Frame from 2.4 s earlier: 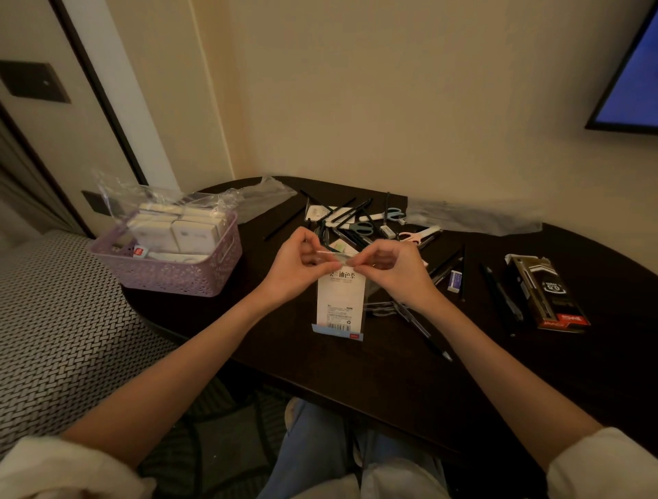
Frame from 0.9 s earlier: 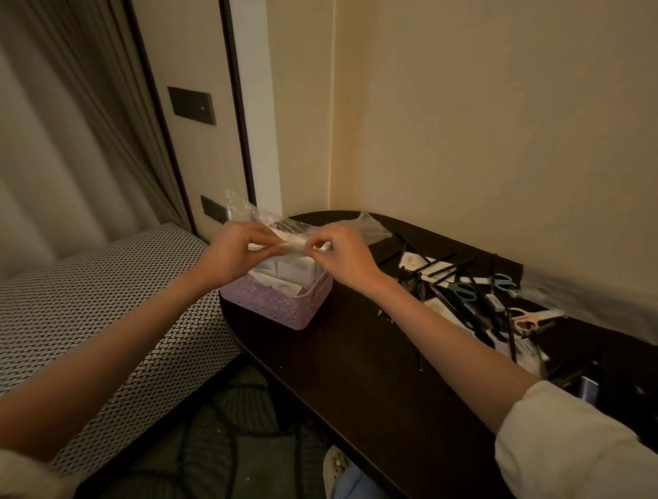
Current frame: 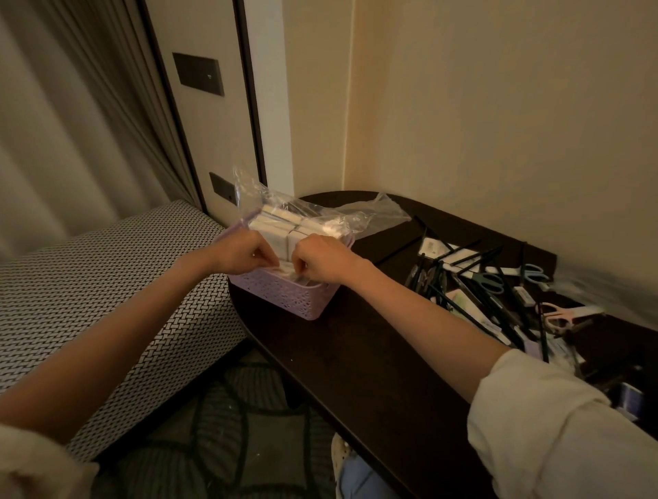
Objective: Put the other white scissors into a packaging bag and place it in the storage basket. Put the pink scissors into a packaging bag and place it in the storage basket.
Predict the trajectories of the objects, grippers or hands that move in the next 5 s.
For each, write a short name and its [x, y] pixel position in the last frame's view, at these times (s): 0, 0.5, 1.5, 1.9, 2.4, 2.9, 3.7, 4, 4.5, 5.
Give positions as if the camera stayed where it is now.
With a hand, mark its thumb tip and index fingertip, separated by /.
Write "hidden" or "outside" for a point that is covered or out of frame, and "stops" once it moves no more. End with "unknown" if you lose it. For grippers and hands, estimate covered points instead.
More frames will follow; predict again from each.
pink scissors: [569, 316] [569, 316] [569, 316] [565, 316] [555, 316] [563, 311] [521, 303] [471, 304] [467, 318] [467, 319]
clear packaging bag with white card: [559, 353] [559, 353] [559, 353] [559, 353] [559, 353] [559, 353] [559, 353] [561, 368] [569, 366] [568, 362]
left hand: [270, 260]/[280, 259] [262, 260]/[271, 269] [466, 274]/[471, 263] [527, 292]/[530, 284] [551, 299]/[552, 295] [543, 302]/[542, 300] [521, 309]/[521, 316] [478, 314]/[482, 318] [474, 328]/[474, 327] [474, 329]/[474, 328]
right hand: [308, 267]/[302, 272] [315, 273]/[321, 284] [549, 332]/[538, 325] [614, 332]/[595, 315] [597, 319]/[574, 303] [582, 315]/[587, 306] [569, 331]/[588, 321] [516, 386]/[547, 377] [530, 390]/[545, 382] [547, 391]/[547, 372]

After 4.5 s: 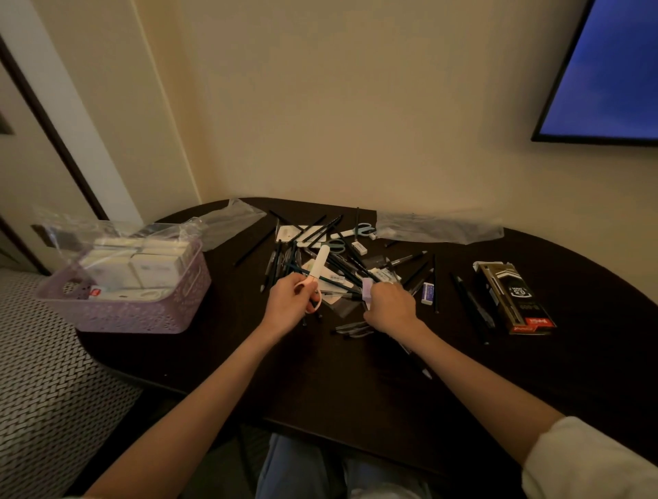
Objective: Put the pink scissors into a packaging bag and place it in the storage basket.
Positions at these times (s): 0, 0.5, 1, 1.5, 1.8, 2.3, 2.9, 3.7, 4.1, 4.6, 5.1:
pink scissors: [314, 277] [314, 277] [327, 288] [325, 287] [322, 284] [312, 280] [308, 240] [376, 262] [365, 278] [362, 285] [347, 295]
clear packaging bag with white card: [381, 283] [382, 281] [383, 271] [386, 264] [374, 270] [365, 284] [348, 298] [323, 302] [300, 340] [299, 351] [320, 347]
left hand: [313, 281]/[315, 281] [313, 282]/[316, 282] [328, 289]/[325, 283] [330, 289]/[324, 282] [328, 264]/[337, 266] [328, 265]/[335, 272] [328, 269]/[332, 267] [308, 270]/[317, 266] [312, 295]/[321, 293] [315, 304]/[323, 302] [327, 298]/[332, 297]
right hand: [365, 311]/[372, 301] [377, 307]/[374, 294] [385, 277]/[390, 279] [418, 253]/[419, 257] [413, 269]/[402, 273] [408, 275]/[397, 277] [330, 223]/[323, 220] [366, 242]/[357, 253] [365, 284]/[362, 276] [368, 280]/[365, 276] [347, 281]/[348, 275]

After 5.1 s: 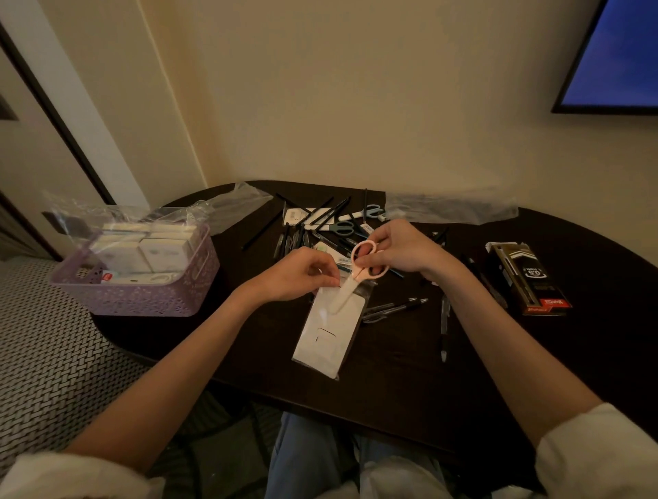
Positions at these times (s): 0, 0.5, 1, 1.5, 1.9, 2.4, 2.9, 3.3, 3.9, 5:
pink scissors: [357, 277] [348, 301] [346, 303] [364, 282] [362, 281] [360, 284] [366, 274] [354, 283] [343, 283] [272, 316]
clear packaging bag with white card: [330, 329] [328, 331] [328, 323] [339, 304] [340, 301] [343, 298] [343, 291] [344, 291] [342, 285] [269, 318]
left hand: [337, 280]/[342, 279] [338, 280]/[339, 276] [343, 284]/[334, 260] [332, 334]/[316, 288] [327, 337]/[313, 287] [330, 334]/[316, 284] [332, 324]/[318, 274] [339, 325]/[321, 275] [340, 317]/[320, 271] [264, 335]/[261, 328]
right hand: [357, 262]/[358, 257] [354, 275]/[353, 268] [358, 276]/[355, 273] [381, 264]/[378, 262] [379, 264]/[377, 260] [377, 266]/[376, 263] [384, 258]/[381, 256] [372, 264]/[371, 261] [361, 260]/[360, 264] [286, 328]/[279, 316]

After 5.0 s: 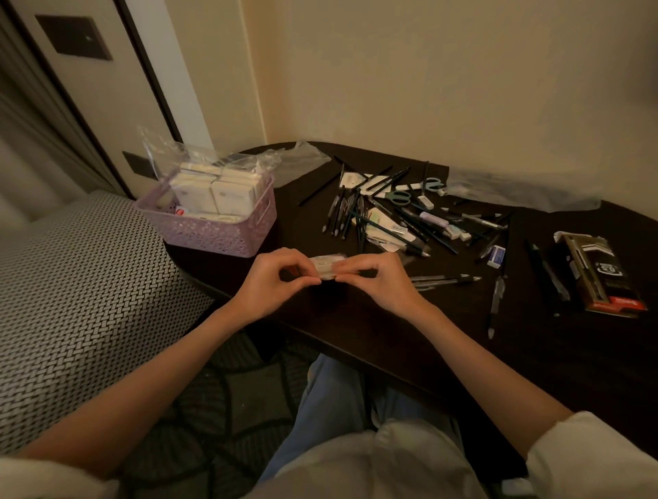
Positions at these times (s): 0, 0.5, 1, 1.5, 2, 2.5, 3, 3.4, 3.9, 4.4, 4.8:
pink scissors: [327, 266] hidden hidden hidden hidden hidden hidden hidden [216, 215] stops
clear packaging bag with white card: [327, 266] [333, 283] [332, 280] [327, 279] [323, 233] [255, 152] [192, 188] [194, 212] [210, 214] stops
left hand: [319, 282]/[316, 276] [317, 309]/[320, 307] [323, 301]/[316, 298] [314, 300]/[304, 278] [314, 255]/[311, 256] [249, 186]/[243, 185] [155, 181]/[153, 177] [166, 200]/[161, 195] [190, 192]/[181, 170] [319, 179]/[318, 164] [386, 227]/[392, 216]
right hand: [339, 279]/[334, 268] [350, 306]/[350, 303] [345, 296]/[355, 295] [339, 290]/[343, 288] [338, 254]/[344, 240] [274, 180]/[273, 170] [222, 193]/[215, 197] [213, 210]/[211, 211] [239, 176]/[233, 179] [391, 188]/[388, 185] [410, 242]/[416, 239]

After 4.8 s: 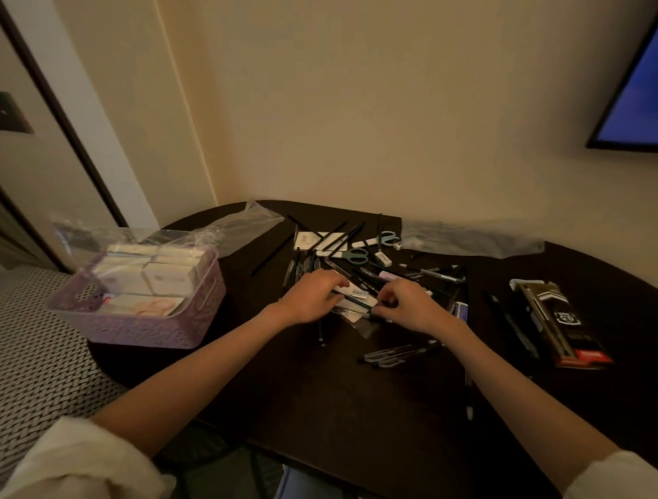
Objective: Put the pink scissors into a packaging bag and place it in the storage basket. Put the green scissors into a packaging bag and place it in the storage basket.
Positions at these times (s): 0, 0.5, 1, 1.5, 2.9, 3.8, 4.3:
green scissors: [351, 255] [351, 255] [351, 255] [351, 255] hidden [346, 255] [365, 252]
clear packaging bag with white card: [353, 302] [353, 302] [346, 298] [347, 287] [344, 279] [307, 269] [309, 270]
left hand: [345, 295]/[350, 281] [342, 316]/[348, 308] [315, 308]/[325, 301] [314, 307]/[323, 299] [350, 307]/[345, 249] [309, 292]/[302, 244] [306, 293]/[302, 242]
right hand: [372, 309]/[378, 304] [375, 309]/[375, 301] [358, 320]/[375, 305] [371, 285]/[372, 283] [369, 263]/[365, 264] [356, 256]/[359, 254] [378, 254]/[384, 261]

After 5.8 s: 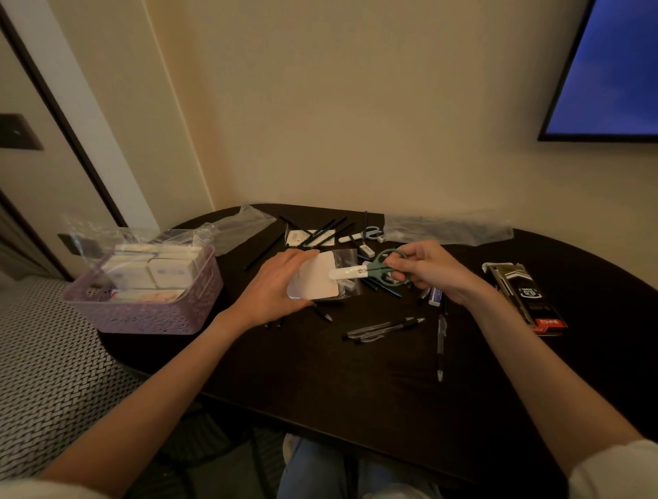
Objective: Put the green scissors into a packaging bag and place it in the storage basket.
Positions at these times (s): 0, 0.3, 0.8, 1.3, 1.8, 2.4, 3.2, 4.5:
green scissors: [374, 270] [368, 270] [353, 281] [341, 288] [328, 288] [293, 293] hidden hidden
clear packaging bag with white card: [320, 276] [327, 283] [334, 285] [338, 288] [329, 285] [292, 296] [298, 346] [298, 344]
left hand: [313, 298]/[316, 247] [321, 307]/[325, 253] [329, 315]/[322, 245] [340, 316]/[326, 238] [331, 312]/[311, 248] [285, 294]/[280, 274] [283, 392]/[283, 387] [289, 364]/[291, 352]
right hand: [385, 258]/[380, 268] [377, 260]/[369, 268] [371, 272]/[363, 277] [367, 287]/[362, 284] [375, 263]/[360, 276] [305, 289]/[299, 281] [320, 386]/[314, 372] [308, 358]/[322, 345]

